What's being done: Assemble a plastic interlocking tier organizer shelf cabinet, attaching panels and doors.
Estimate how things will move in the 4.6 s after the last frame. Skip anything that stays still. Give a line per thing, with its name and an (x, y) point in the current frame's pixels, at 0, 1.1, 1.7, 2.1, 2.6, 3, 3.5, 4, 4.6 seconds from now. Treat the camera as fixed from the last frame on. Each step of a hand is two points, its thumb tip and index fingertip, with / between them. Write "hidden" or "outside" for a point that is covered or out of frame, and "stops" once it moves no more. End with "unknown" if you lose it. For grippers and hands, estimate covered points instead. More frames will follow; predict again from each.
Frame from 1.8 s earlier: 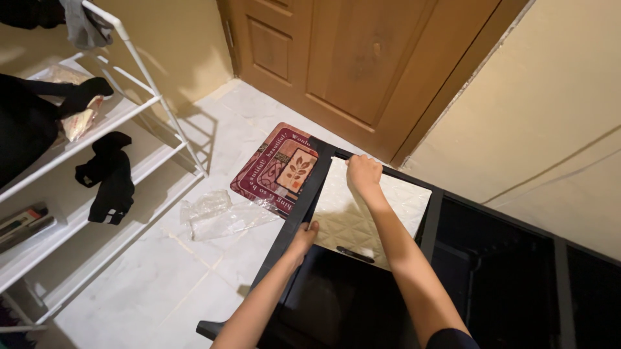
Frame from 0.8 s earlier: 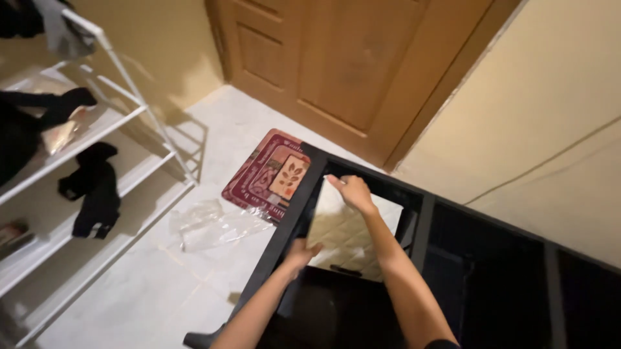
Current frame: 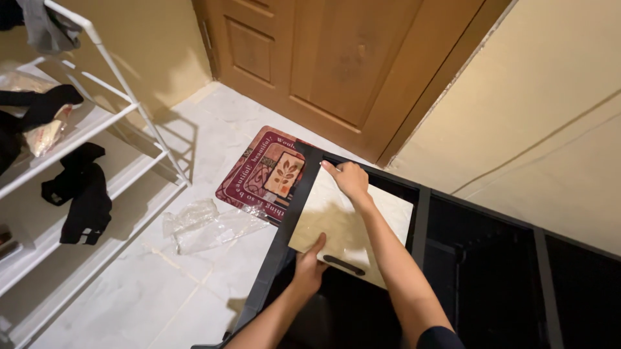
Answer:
white quilted door panel with black handle: (350, 225) (354, 214) (350, 209) stops
left hand: (326, 236)/(322, 230) (328, 231)/(328, 224) (323, 229)/(324, 221) (324, 226)/(321, 215) (327, 223)/(323, 211) (328, 221)/(325, 210) (329, 241)/(329, 265) (303, 185)/(312, 160) (294, 188)/(315, 159)
right hand: (322, 162)/(338, 177) (342, 165)/(361, 181) (368, 281)/(351, 221) (391, 258)/(358, 228) (392, 260)/(361, 227) (392, 256)/(365, 226) (395, 255)/(373, 223) (393, 255)/(373, 222) (366, 250)/(359, 206)

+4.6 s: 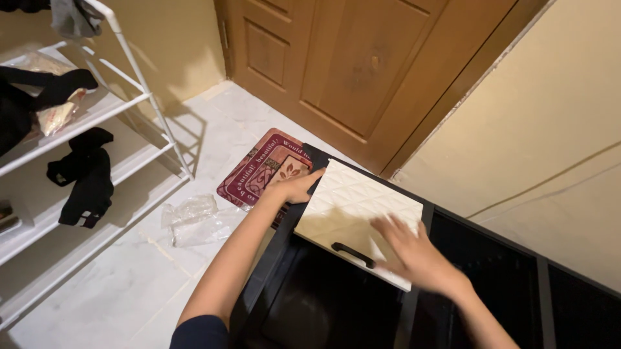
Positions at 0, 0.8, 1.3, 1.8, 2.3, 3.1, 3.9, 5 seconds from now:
right hand: (375, 267)/(369, 221) (328, 163)/(336, 156) (327, 165)/(336, 157) (326, 203)/(335, 172) (351, 250)/(341, 234) (355, 254)/(355, 248) (353, 254)/(353, 249) (350, 250)/(350, 247)

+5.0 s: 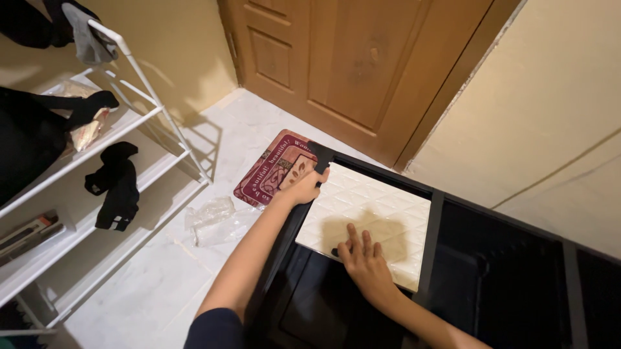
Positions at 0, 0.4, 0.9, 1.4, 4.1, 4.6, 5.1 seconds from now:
left hand: (312, 189)/(331, 174) (310, 188)/(332, 174) (312, 189)/(330, 170) (315, 190)/(323, 168) (335, 199)/(329, 167) (337, 224)/(323, 218) (327, 227)/(317, 224)
right hand: (352, 247)/(353, 244) (352, 247)/(352, 244) (352, 246)/(350, 243) (366, 244)/(359, 224) outside (372, 220)/(380, 224) (396, 223)/(402, 223)

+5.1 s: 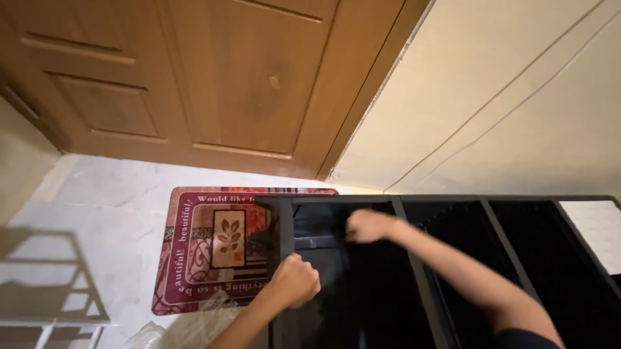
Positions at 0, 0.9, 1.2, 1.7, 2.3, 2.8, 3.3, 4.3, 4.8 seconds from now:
black plastic tiered cabinet frame: (466, 281) (466, 281) (466, 281) (507, 305) (516, 298) (486, 292) (451, 273) (463, 325) (457, 328)
left hand: (316, 285)/(303, 288) (325, 254)/(313, 251) (323, 244)/(309, 247) (303, 243)/(306, 207) (305, 279)/(281, 239) (314, 310)/(287, 267) (243, 306)/(231, 288) unknown
right hand: (362, 235)/(365, 232) (370, 217)/(374, 210) (402, 250)/(421, 214) (401, 259)/(417, 233) (399, 247)/(416, 232) (405, 240)/(419, 224) (407, 252)/(422, 233) (388, 267)/(410, 258) (386, 264)/(408, 262)

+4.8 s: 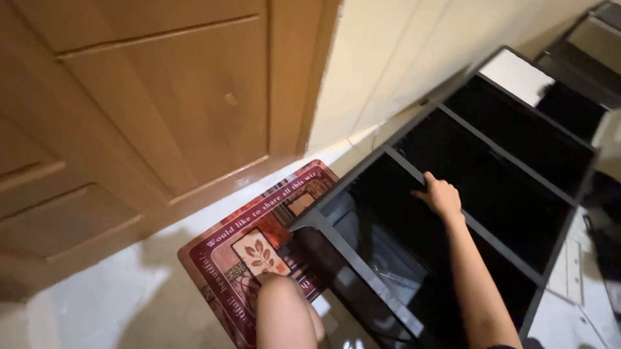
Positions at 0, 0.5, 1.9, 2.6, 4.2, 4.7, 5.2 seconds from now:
black plastic tiered cabinet frame: (475, 204) (488, 200) (475, 176) (470, 175) outside outside (566, 190)
right hand: (412, 192)/(427, 180) (412, 190)/(433, 189) (403, 153)/(406, 169) (401, 154)/(406, 170) outside (599, 302)/(595, 299) (608, 323)/(603, 320)

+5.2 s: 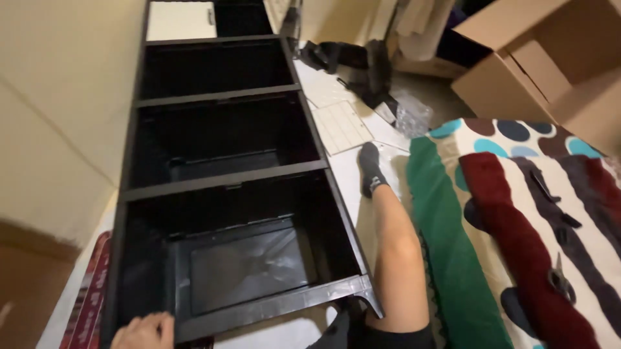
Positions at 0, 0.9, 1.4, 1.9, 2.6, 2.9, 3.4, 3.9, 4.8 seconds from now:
white quilted door panel with black handle: (544, 334) (155, 317) (214, 314) (185, 292) (188, 274) (187, 274) (183, 277) (184, 275) (184, 269)
black plastic tiered cabinet frame: (223, 136) (177, 169) stops
left hand: (162, 316)/(157, 320) outside/(115, 340) outside/(145, 313) outside outside outside outside outside outside
right hand: (362, 143)/(361, 142) outside (240, 248)/(238, 237) (224, 236)/(227, 230) (212, 236)/(214, 230) (210, 236)/(211, 230) (207, 238)/(209, 231) (207, 235)/(209, 229) (204, 231)/(208, 225)

